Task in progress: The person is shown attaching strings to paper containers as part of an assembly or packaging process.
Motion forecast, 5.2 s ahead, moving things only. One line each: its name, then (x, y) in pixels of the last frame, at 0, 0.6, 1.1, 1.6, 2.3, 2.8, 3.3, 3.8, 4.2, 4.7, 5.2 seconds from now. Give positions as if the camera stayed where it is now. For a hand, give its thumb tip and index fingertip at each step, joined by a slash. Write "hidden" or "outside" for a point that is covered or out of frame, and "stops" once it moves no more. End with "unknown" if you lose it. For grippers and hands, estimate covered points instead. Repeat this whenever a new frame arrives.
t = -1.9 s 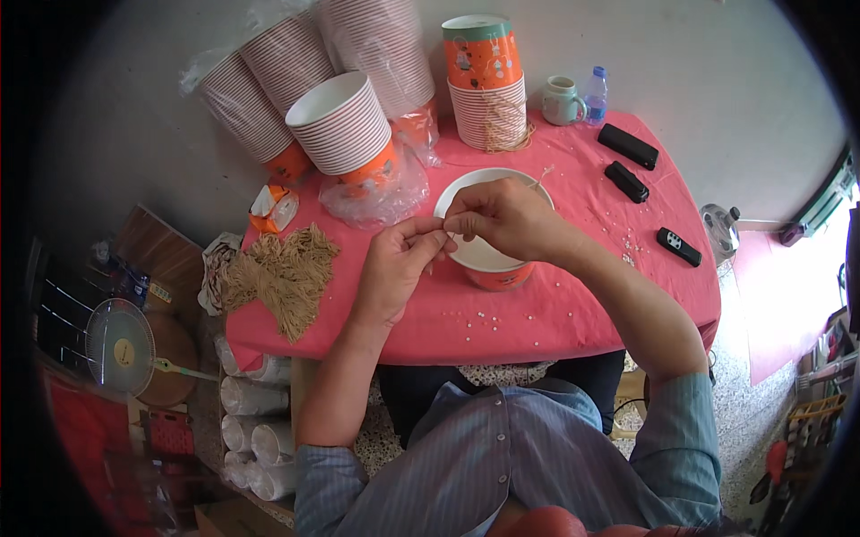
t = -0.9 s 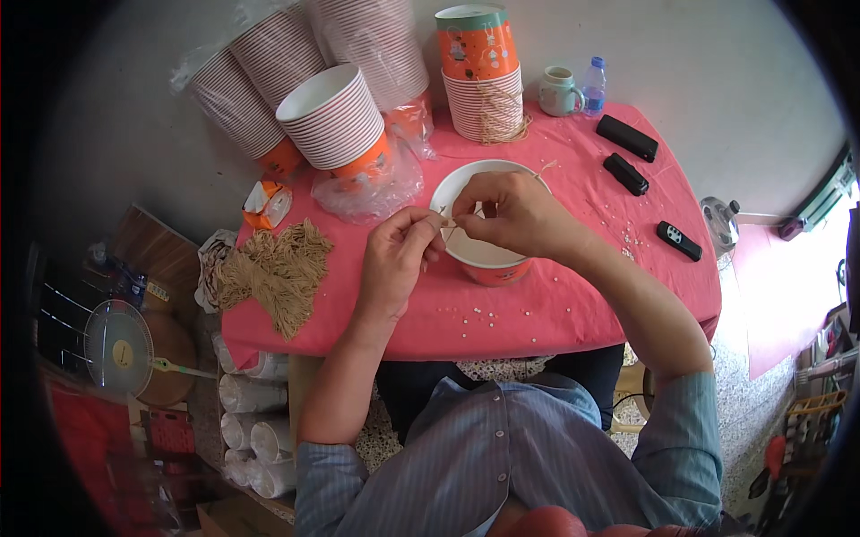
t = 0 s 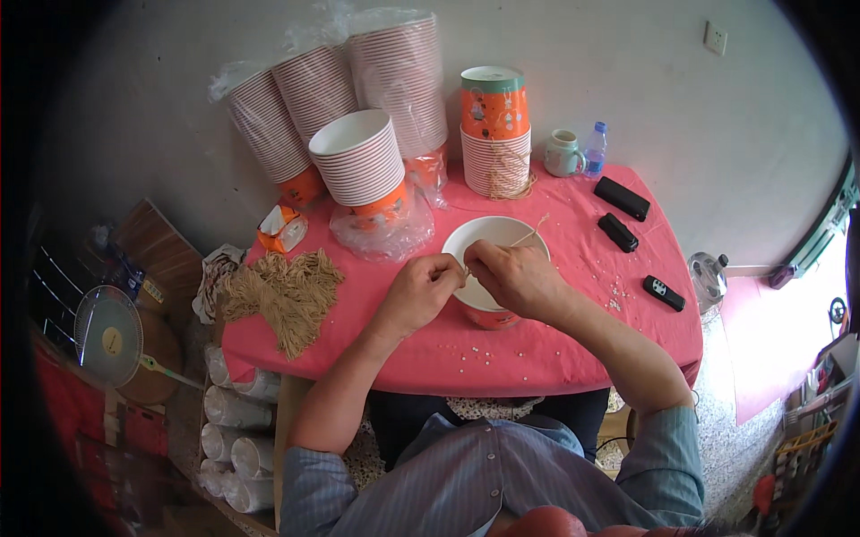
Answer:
orange paper bucket: (494, 275) (494, 275) (494, 275) (494, 275) (478, 273) (470, 269) (472, 271) (481, 277) stops
tan twine string: (469, 273) (470, 275) (464, 274) (464, 274) (461, 267) (457, 254) (467, 236) (449, 259) (433, 264) (453, 260) (475, 255)
left hand: (458, 274)/(462, 283) (458, 275)/(467, 280) (456, 273)/(466, 280) (454, 266)/(464, 268) (436, 267)/(449, 269) (431, 265)/(429, 254) (434, 252)/(432, 249) (429, 259)/(430, 256) (431, 271)/(434, 266) (433, 275)/(438, 270) (433, 277)/(438, 274)
right hand: (477, 270)/(478, 261) (476, 271)/(474, 263) (476, 279)/(478, 271) (479, 274)/(480, 268) (483, 267)/(483, 259) (482, 244)/(482, 239) (508, 229)/(508, 222) (454, 268)/(444, 245) (440, 259)/(448, 260) (427, 261)/(444, 265) (511, 242)/(516, 236)

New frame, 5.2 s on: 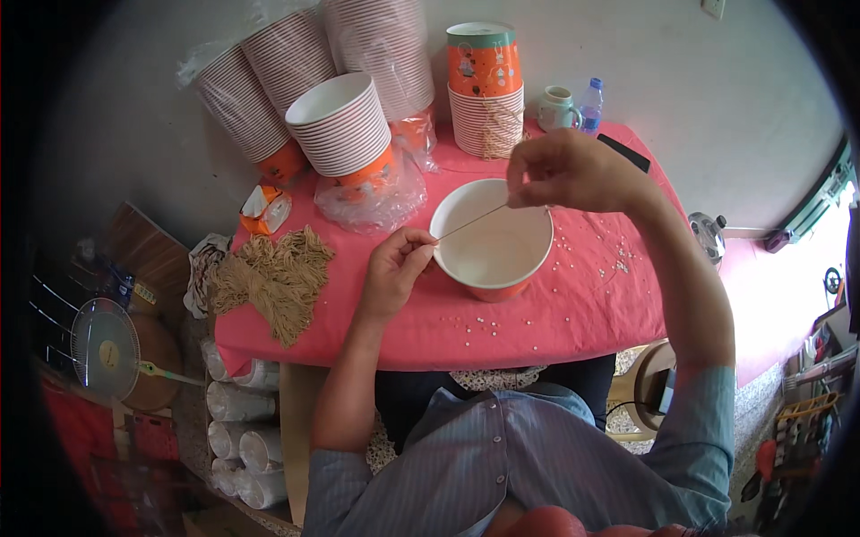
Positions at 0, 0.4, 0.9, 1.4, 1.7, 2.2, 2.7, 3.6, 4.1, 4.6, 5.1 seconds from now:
orange paper bucket: (493, 240) (494, 237) (498, 215) (498, 215) (498, 215) (507, 203) (492, 204) (492, 242) (514, 18) (482, 22) (482, 40)
tan twine string: (476, 219) (489, 259) (475, 253) (473, 257) (472, 255) (473, 242) (474, 233) (476, 213) (499, 72) hidden hidden
left hand: (430, 246)/(435, 242) (437, 255)/(439, 249) (443, 275)/(442, 268) (454, 252)/(456, 220) (457, 250)/(455, 236) (458, 239)/(463, 222) (476, 241)/(476, 235) (429, 198)/(434, 184) (386, 308)/(386, 299) (393, 314)/(393, 304) (393, 315)/(393, 303)
right hand: (516, 203)/(521, 196) (551, 286)/(541, 260) (531, 289)/(522, 279) (511, 295)/(493, 285) (507, 292)/(488, 275) (502, 276)/(485, 259) (517, 272)/(500, 248) (523, 289)/(497, 252) outside/(555, 12) outside/(518, 16) (506, 14)/(516, 36)

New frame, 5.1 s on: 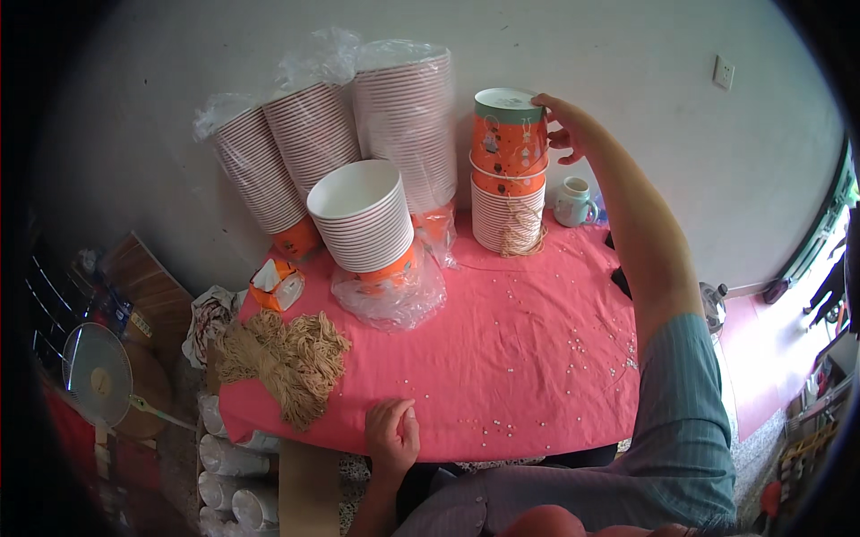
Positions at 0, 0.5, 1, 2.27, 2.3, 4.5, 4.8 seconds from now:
orange paper bucket: (509, 133) (509, 148) stops
orange paper bucket: (353, 188) (353, 188) (353, 188) (343, 186) (340, 187) (379, 198) (379, 198)
left hand: (411, 412)/(412, 402) (410, 413)/(411, 402) (411, 413)/(411, 403) (416, 411)/(414, 402) (416, 411)/(413, 402) outside outside
right hand: (534, 104)/(540, 126) (532, 119)/(539, 140) (500, 103)/(525, 89) (374, 203)/(378, 201) (373, 203)/(376, 201) (646, 494)/(658, 487) (511, 295)/(500, 281)

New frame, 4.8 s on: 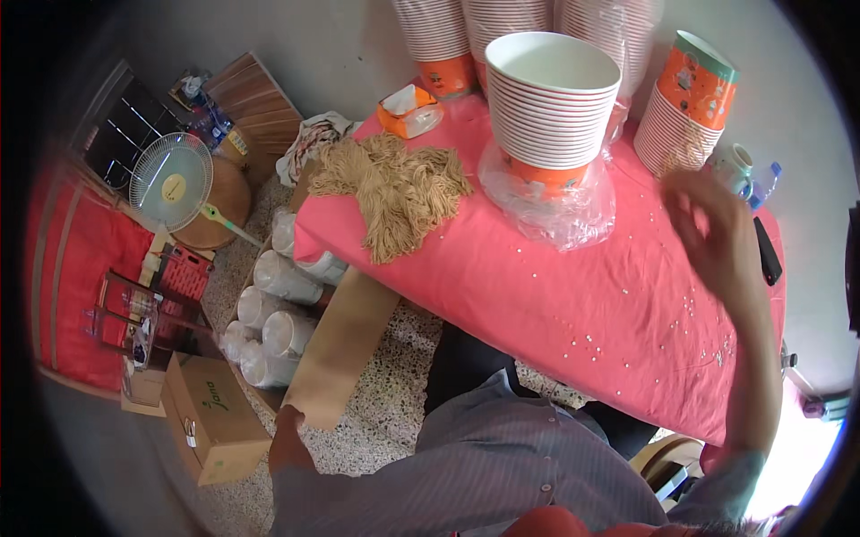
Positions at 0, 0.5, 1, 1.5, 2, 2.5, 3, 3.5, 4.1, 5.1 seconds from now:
orange paper bucket: (552, 63) (518, 59) (531, 65) (549, 46) (688, 150) (658, 218) (636, 218) stops
left hand: (301, 419)/(295, 418) (368, 423)/(363, 426) (492, 150)/(498, 115) (517, 115)/(533, 79) (550, 124)/(548, 70) (444, 107)/(442, 89) (349, 173)/(348, 170) (406, 166)/(404, 164) (420, 152)/(419, 147) (606, 248)/(611, 237)
right hand: (678, 206)/(674, 185) (582, 95)/(573, 90) (565, 98)/(561, 98) (570, 55)/(580, 52) (719, 196)/(730, 192) (677, 273)/(681, 252) (657, 275)/(658, 258) (660, 248)/(662, 230) (626, 239)/(630, 232) (632, 213)/(607, 225)

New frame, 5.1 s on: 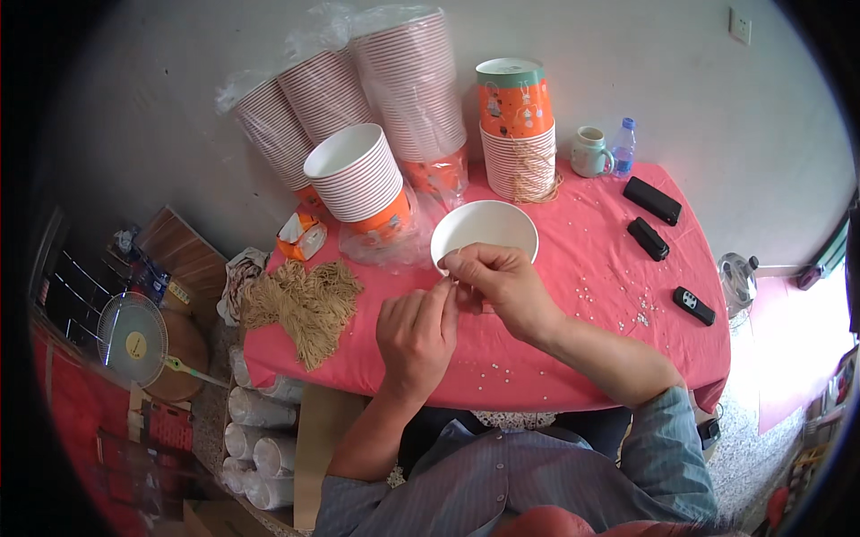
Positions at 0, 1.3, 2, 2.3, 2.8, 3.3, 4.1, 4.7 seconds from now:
orange paper bucket: (485, 248) (466, 266) (448, 268) (448, 268) (441, 268) (438, 268) (437, 270) (417, 254)
tan twine string: (456, 285) (555, 293) (553, 293) (551, 295) (520, 308) (509, 311) (513, 309) (548, 298)
left hand: (450, 292)/(448, 283) (431, 271)/(436, 256) (409, 287)/(414, 254) (413, 290)/(419, 258) (408, 278)/(417, 260) (402, 274)/(411, 279) (409, 287)/(413, 287) (450, 263)/(446, 250)
right hand: (455, 257)/(445, 275) (489, 232)/(480, 231) (481, 242)/(472, 238) (482, 242)/(472, 235) (476, 261)/(464, 250) (476, 266)/(460, 255) (469, 267)/(455, 256) (483, 237)/(481, 238)

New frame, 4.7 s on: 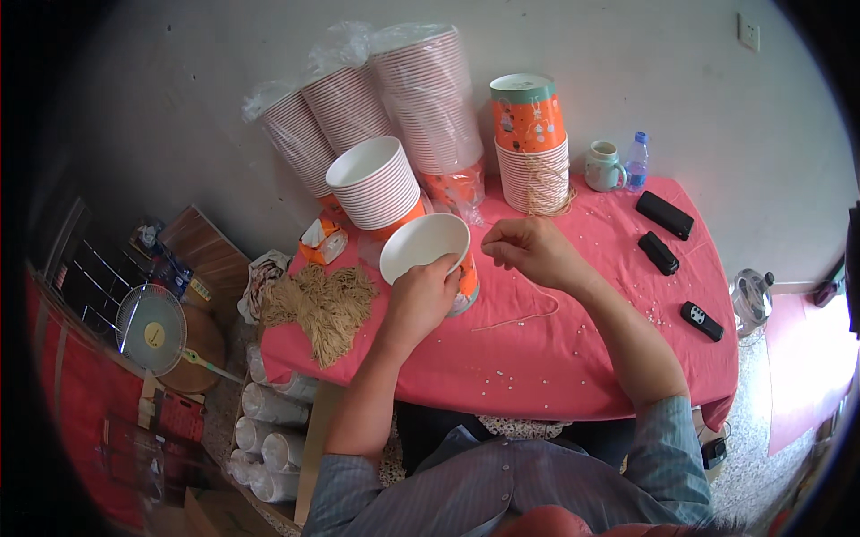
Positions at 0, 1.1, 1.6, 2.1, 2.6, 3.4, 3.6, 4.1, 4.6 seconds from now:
tan twine string: (552, 307) (554, 306) (553, 304) (522, 317) (523, 316) (550, 305) stops
left hand: (460, 270)/(457, 259) (468, 263)/(470, 254) (464, 281)/(460, 266) (451, 274)/(448, 255) (456, 280)/(454, 258) (465, 280)/(462, 257) (478, 270)/(475, 249) (475, 263)/(473, 279) (473, 260)/(472, 273)
right hand: (492, 247)/(490, 248) (480, 259)/(475, 264) (484, 265)/(482, 266) (475, 265)/(475, 265) (480, 267)/(480, 265) (488, 264)/(489, 265) (495, 265)/(496, 267) (487, 271)/(487, 269) (489, 267)/(486, 265)

